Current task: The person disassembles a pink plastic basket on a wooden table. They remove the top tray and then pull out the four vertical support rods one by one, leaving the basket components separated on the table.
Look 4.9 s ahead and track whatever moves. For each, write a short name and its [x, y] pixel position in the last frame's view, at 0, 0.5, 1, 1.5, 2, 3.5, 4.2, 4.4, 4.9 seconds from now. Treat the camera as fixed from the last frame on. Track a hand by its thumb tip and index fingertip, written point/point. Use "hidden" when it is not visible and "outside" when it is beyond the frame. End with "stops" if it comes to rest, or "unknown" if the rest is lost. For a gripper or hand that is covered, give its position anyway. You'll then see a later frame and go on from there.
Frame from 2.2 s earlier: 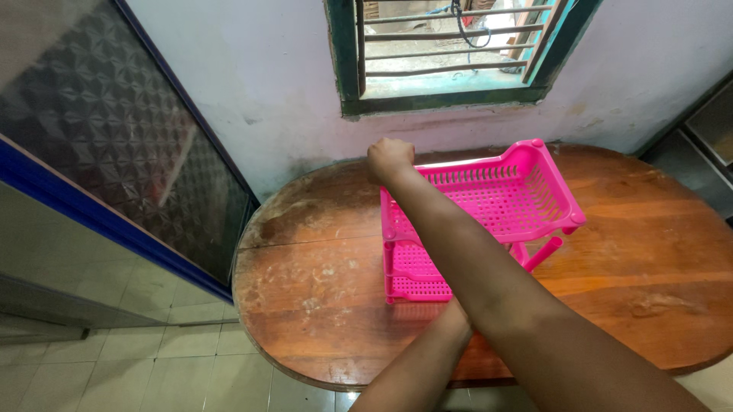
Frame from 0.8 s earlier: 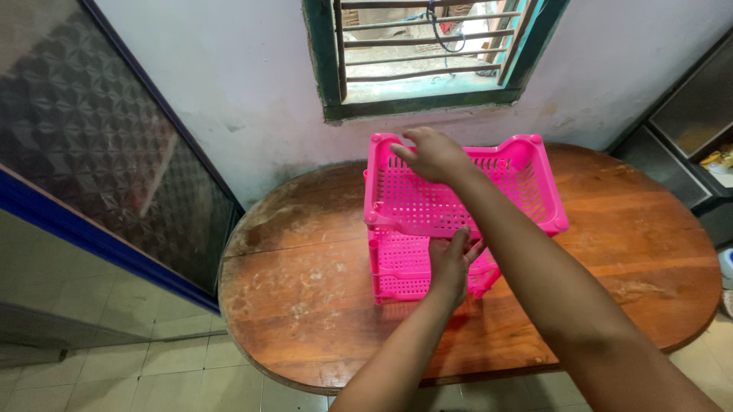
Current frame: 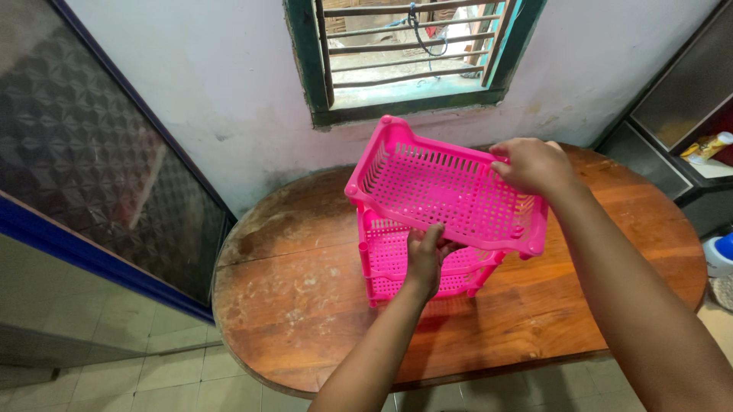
pink perforated plastic tray: [449, 191] [464, 193] [507, 192] [568, 192] [603, 215] [535, 272] [534, 275] [534, 278] [531, 281]
left hand: [440, 223]/[447, 216] [443, 221]/[449, 212] [472, 212]/[481, 205] [540, 227]/[532, 196] [580, 256]/[573, 225] [523, 320]/[518, 305] [522, 327]/[519, 310] [525, 328]/[525, 314] [534, 339]/[535, 328]
right hand: [491, 166]/[494, 150] [527, 180]/[522, 168] [574, 200]/[570, 187] [634, 220]/[631, 207] [667, 257]/[666, 248] [580, 298]/[581, 290] [575, 298]/[578, 289] [574, 299]/[577, 290] [566, 302]/[570, 293]

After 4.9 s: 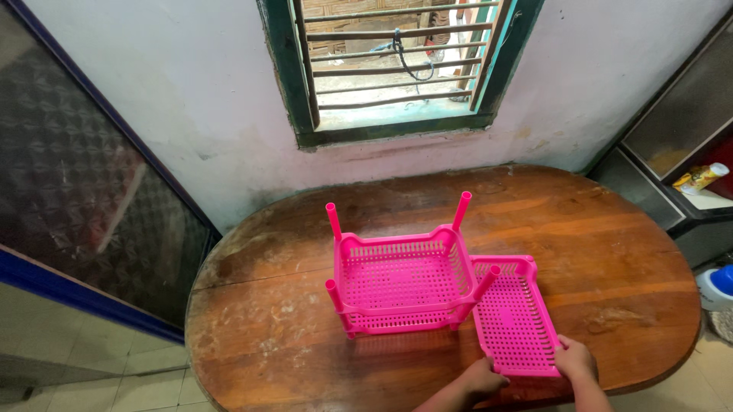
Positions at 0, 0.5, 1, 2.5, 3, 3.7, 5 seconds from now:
pink plastic support rod: [334, 295] [334, 295] [334, 295] [334, 295] [334, 295] [335, 292] [343, 281]
left hand: [515, 380]/[517, 367] [506, 379]/[511, 366] [509, 381]/[513, 368] [371, 326]/[367, 318] [342, 304]/[320, 290] [336, 300]/[335, 281] [344, 301]/[339, 284]
right hand: [550, 338]/[554, 327] [549, 345]/[549, 329] [549, 344]/[551, 330] [445, 316]/[449, 311] [357, 298]/[364, 274] [330, 303]/[332, 293] [338, 293]/[342, 287]

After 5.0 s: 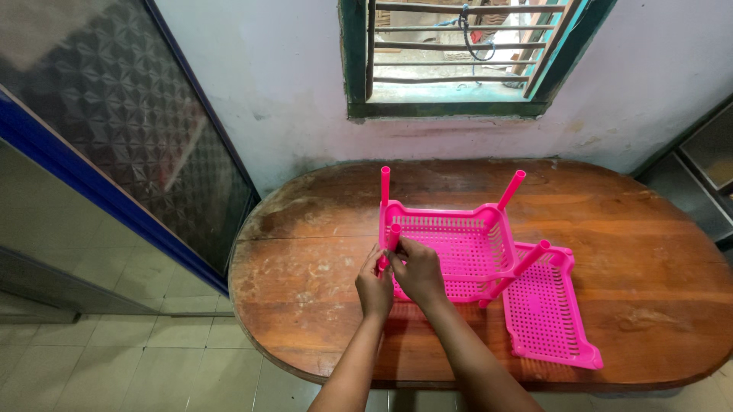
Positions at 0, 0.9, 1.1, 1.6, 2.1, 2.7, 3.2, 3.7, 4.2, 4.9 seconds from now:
pink plastic support rod: [392, 243] [406, 243] [408, 242] [421, 246] [438, 251] [466, 276] [487, 302] [500, 323] [501, 325] [509, 323]
left hand: [389, 263]/[385, 247] [400, 266]/[391, 251] [399, 266]/[388, 251] [391, 263]/[381, 248] [404, 261]/[399, 246] [463, 285]/[464, 278] [483, 311]/[482, 307] [498, 336]/[493, 326] [504, 345]/[503, 340] [511, 338]/[511, 330]
right hand: [388, 252]/[392, 247] [401, 252]/[403, 246] [402, 252]/[405, 247] [413, 255]/[416, 250] [427, 263]/[433, 252] [463, 295]/[466, 281] [483, 325]/[488, 310] [497, 340]/[500, 330] [500, 339]/[497, 330] [512, 325]/[506, 332]

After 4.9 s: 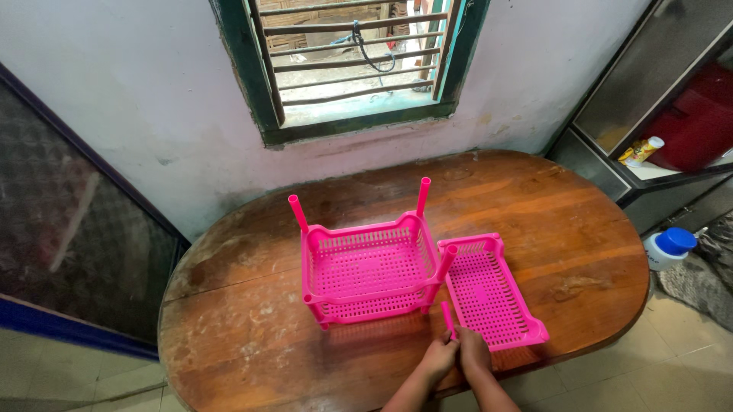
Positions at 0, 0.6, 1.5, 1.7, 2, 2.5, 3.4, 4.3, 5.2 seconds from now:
pink plastic support rod: [450, 325] [447, 321] [451, 322] [452, 323] [453, 325] [457, 361] stops
pink plastic support rod: [446, 263] [446, 263] [446, 263] [446, 263] [446, 263] [446, 263] [455, 256] [453, 260] [457, 250]
left hand: [458, 337]/[459, 328] [458, 336]/[462, 327] [455, 342]/[449, 334] [454, 342]/[446, 335] [450, 338]/[442, 332] [439, 316]/[435, 300] [443, 295]/[431, 275] [445, 304]/[428, 274] [446, 307]/[428, 276]
right hand: [457, 324]/[455, 331] [449, 325]/[453, 334] [455, 339]/[458, 335] [454, 340]/[460, 334] [451, 340]/[459, 326] [446, 299]/[457, 286] [443, 271]/[452, 262] [444, 271]/[449, 263] [443, 262]/[449, 252]

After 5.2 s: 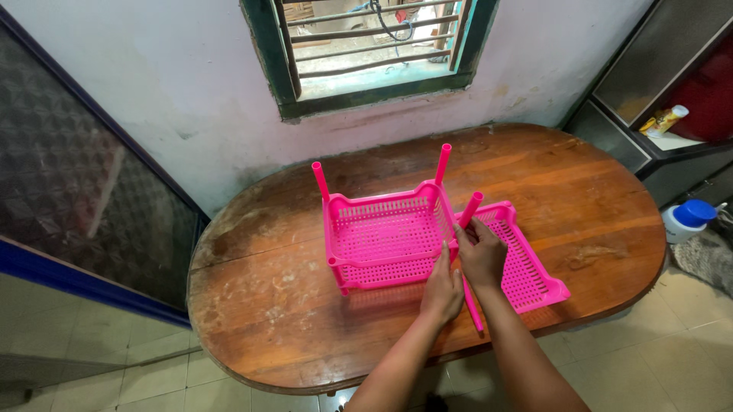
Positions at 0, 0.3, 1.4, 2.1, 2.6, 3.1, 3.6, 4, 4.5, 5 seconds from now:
pink plastic support rod: [470, 213] [472, 215] [470, 265] [461, 287] [457, 292] stops
left hand: [458, 270]/[440, 241] [454, 270]/[446, 246] [464, 295]/[463, 274] [464, 305]/[467, 298] [463, 303]/[466, 296] [460, 308]/[465, 298] stops
right hand: [456, 226]/[461, 217] [460, 233]/[467, 224] [466, 281]/[469, 274] [465, 301]/[465, 298] [466, 294]/[465, 302] [463, 292]/[463, 302] [457, 302]/[457, 300] [460, 305]/[459, 302] stops

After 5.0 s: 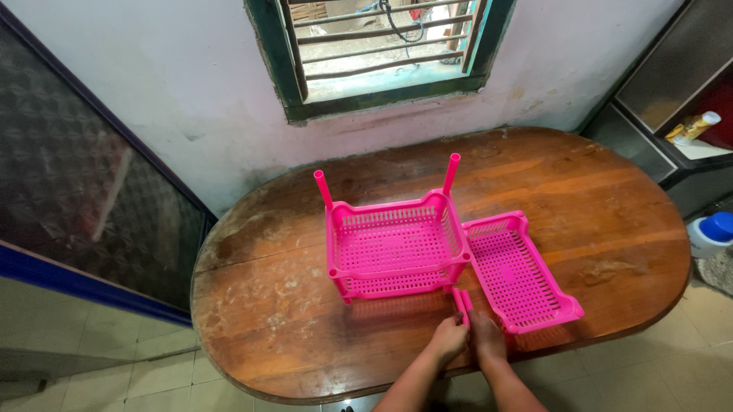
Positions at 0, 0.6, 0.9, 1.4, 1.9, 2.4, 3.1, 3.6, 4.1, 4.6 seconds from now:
pink plastic support rod: [450, 174] [450, 174] [450, 174] [450, 174] [450, 174] [448, 175] [447, 173] [447, 173] [456, 167] [473, 177]
left hand: [466, 328]/[473, 319] [462, 286]/[464, 278] [458, 259]/[461, 260] [445, 216]/[441, 207] [444, 211]/[437, 192] [444, 214]/[436, 190] [448, 216]/[437, 192] [446, 215]/[437, 190] [453, 221]/[438, 194] [464, 226]/[456, 197]
right hand: [471, 323]/[470, 316] [483, 279]/[489, 275] [482, 234]/[486, 229] [451, 203]/[461, 195] [444, 195]/[457, 188] [441, 189]/[451, 180] [441, 181]/[448, 176] [441, 178]/[447, 174] [449, 174]/[454, 169] [465, 191]/[471, 188]

